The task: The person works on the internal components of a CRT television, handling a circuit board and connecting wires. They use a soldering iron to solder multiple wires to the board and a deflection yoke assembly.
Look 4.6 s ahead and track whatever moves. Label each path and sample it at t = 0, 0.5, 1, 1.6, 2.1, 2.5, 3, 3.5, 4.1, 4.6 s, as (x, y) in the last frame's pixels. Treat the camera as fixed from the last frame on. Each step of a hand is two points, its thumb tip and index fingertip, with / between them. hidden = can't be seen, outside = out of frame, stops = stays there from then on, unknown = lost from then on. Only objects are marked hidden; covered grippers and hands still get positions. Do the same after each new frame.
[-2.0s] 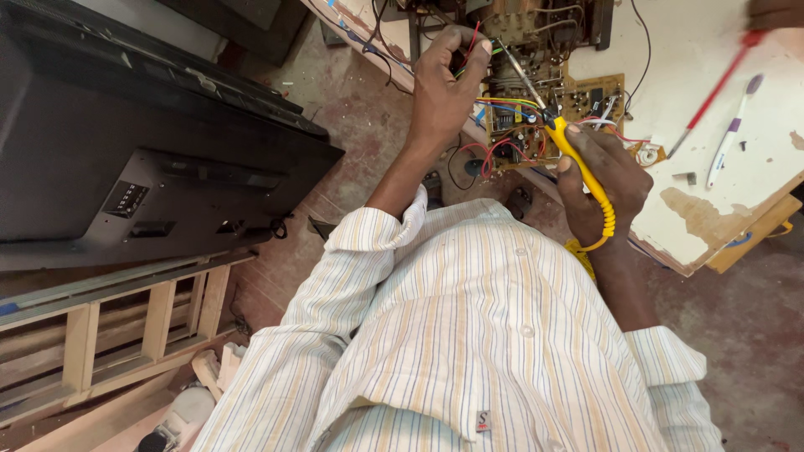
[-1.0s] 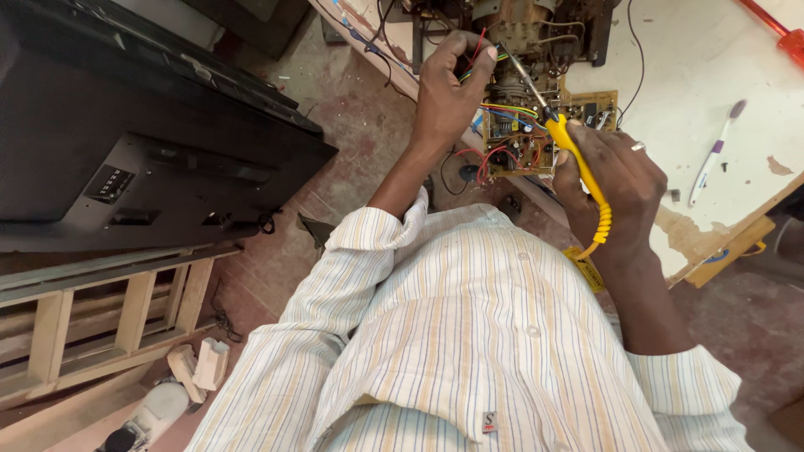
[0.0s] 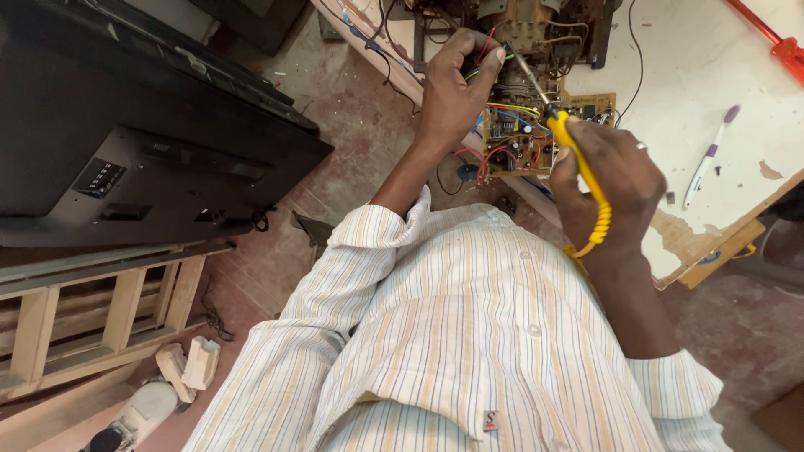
yellow soldering iron: (562, 131) (570, 137) (580, 132) (575, 135) (573, 135) (579, 134) (586, 127) (577, 129) (577, 133) (618, 141)
right hand: (571, 148)/(571, 123) (583, 154)/(585, 131) (593, 153)/(599, 130) (587, 152)/(594, 132) (580, 149)/(589, 132) (585, 150)/(592, 128) (598, 149)/(594, 117) (590, 147)/(585, 123) (582, 149)/(591, 123) (623, 161)/(633, 138)

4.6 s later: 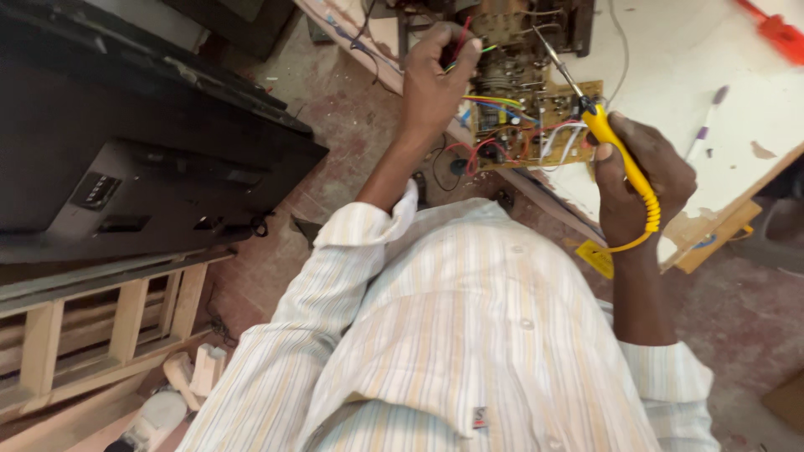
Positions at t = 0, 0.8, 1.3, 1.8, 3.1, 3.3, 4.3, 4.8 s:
yellow soldering iron: (599, 126) (685, 224) (669, 211) (655, 198) (620, 137) (625, 134) (580, 134) (575, 129)
bunch of colored wires: (461, 49) (452, 38) (465, 44) (468, 55) (471, 57) (481, 71) (486, 60) (486, 60)
left hand: (474, 44)/(467, 53) (466, 39)/(461, 43) (478, 49)/(475, 51) (482, 53)/(480, 54) (481, 58)/(483, 45) (493, 70)/(497, 62) (496, 52)/(488, 48) (494, 51)/(488, 48)
right hand: (606, 145)/(614, 122) (672, 231)/(694, 223) (665, 221)/(675, 215) (647, 207)/(660, 200) (613, 155)/(634, 134) (616, 152)/(637, 134) (575, 146)/(589, 125) (570, 145)/(583, 119)

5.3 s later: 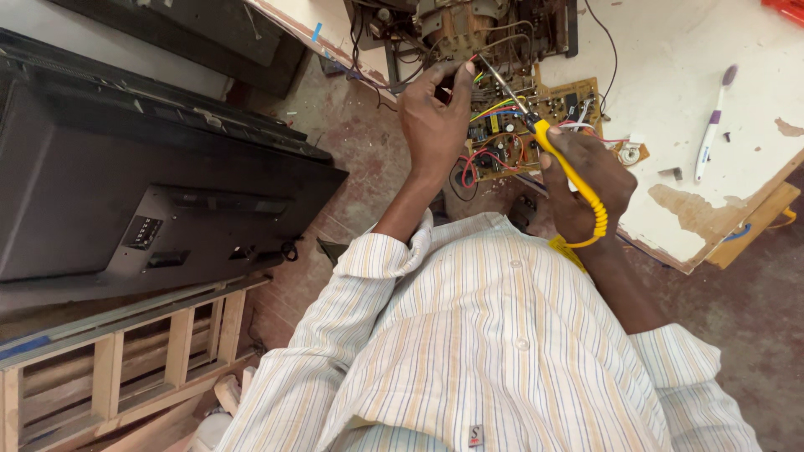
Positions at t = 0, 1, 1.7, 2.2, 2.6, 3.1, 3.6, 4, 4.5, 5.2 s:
yellow soldering iron: (546, 138) (544, 133) (541, 130) (540, 127) (535, 127) (537, 126) (537, 127) (533, 125) (526, 122) (526, 122)
bunch of colored wires: (461, 77) (455, 76) (443, 79) (443, 76) (443, 74) (442, 74) (445, 74) stops
left hand: (467, 65)/(463, 63) (461, 67)/(455, 63) (447, 74)/(446, 70) (447, 71)/(445, 65) (446, 69)/(443, 60) (447, 69)/(444, 62) (450, 69)/(447, 62) stops
right hand: (545, 154)/(553, 130) (546, 146)/(551, 123) (540, 142)/(543, 121) (540, 141)/(540, 118) (539, 143)/(535, 118) (538, 141)/(537, 116) (538, 141)/(535, 125) (541, 136)/(535, 121) (531, 137)/(527, 118) (530, 132)/(527, 113)

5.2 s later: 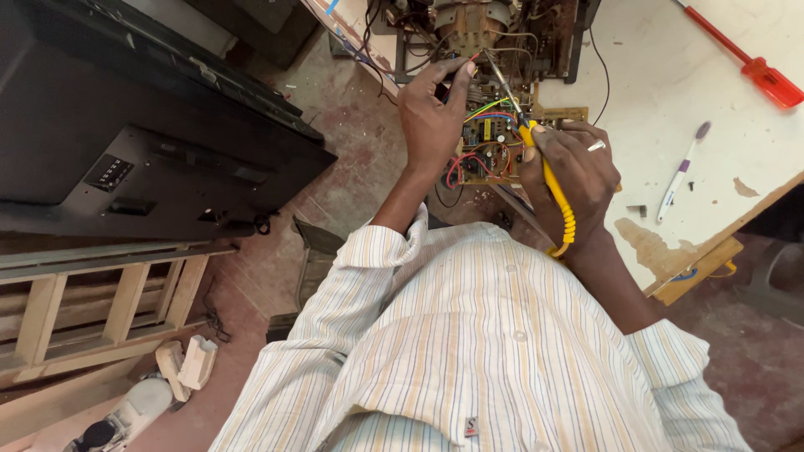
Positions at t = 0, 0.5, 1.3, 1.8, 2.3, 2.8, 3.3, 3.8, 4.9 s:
right hand: (532, 147)/(533, 128) (523, 155)/(529, 139) (523, 157)/(524, 139) (528, 156)/(531, 136) (531, 150)/(533, 134) (515, 153)/(517, 135) (525, 142)/(533, 129) (523, 151)/(528, 131) (529, 150)/(536, 132)

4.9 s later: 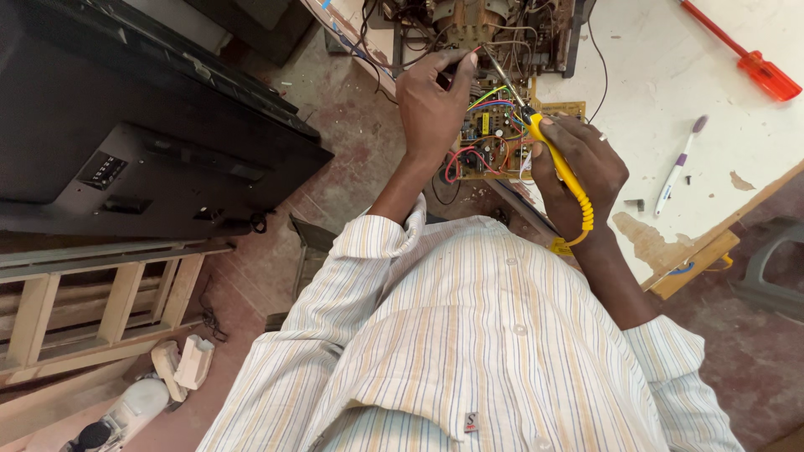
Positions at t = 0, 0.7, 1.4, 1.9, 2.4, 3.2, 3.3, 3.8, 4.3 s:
yellow soldering iron: (540, 132) (525, 135) (544, 131) (553, 131) (546, 127) (558, 116) (556, 117) (542, 126) (556, 121)
bunch of colored wires: (465, 64) (467, 65) (478, 56) (482, 66) (481, 60) (481, 66) stops
left hand: (471, 56)/(464, 52) (475, 56)/(468, 51) (489, 51)/(482, 45) (492, 56)/(485, 52) (491, 52)/(483, 49) (486, 61)/(479, 55) stops
right hand: (538, 142)/(546, 123) (524, 145)/(531, 125) (539, 140)/(550, 121) (550, 134)/(559, 119) (550, 134)/(555, 113) (563, 119)/(568, 106) (562, 118)/(568, 102) (543, 134)/(545, 116) (565, 121)/(570, 106)

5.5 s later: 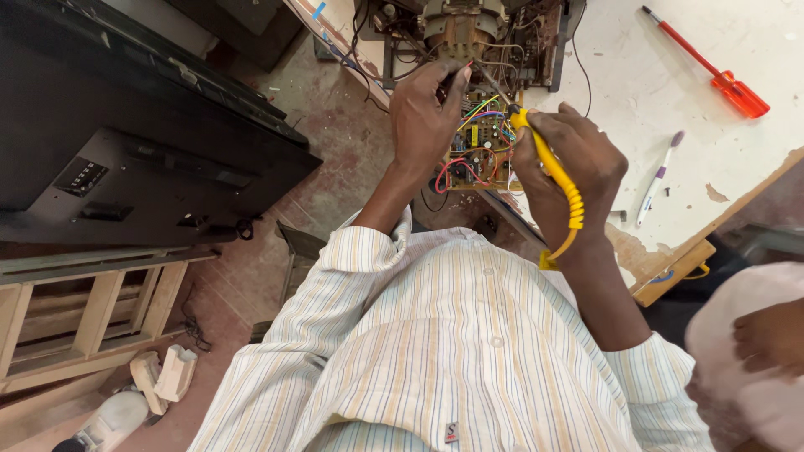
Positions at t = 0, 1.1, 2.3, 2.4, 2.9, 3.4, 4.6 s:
yellow soldering iron: (528, 129) (583, 128) (615, 168) (614, 167) (617, 170) (609, 169) (582, 153)
bunch of colored wires: (459, 80) (458, 84) (455, 103) (456, 104) (456, 107) (451, 105) (434, 60)
left hand: (466, 70)/(458, 67) (464, 76)/(458, 78) (447, 124)/(435, 97) (447, 129)/(439, 105) (440, 146)/(440, 127) (448, 143)/(439, 133) (439, 56)/(433, 50)
right hand: (528, 129)/(532, 120) (585, 122)/(589, 109) (620, 169)/(624, 158) (620, 169)/(623, 158) (622, 171)/(624, 160) (615, 169)/(619, 160) (585, 151)/(594, 137)

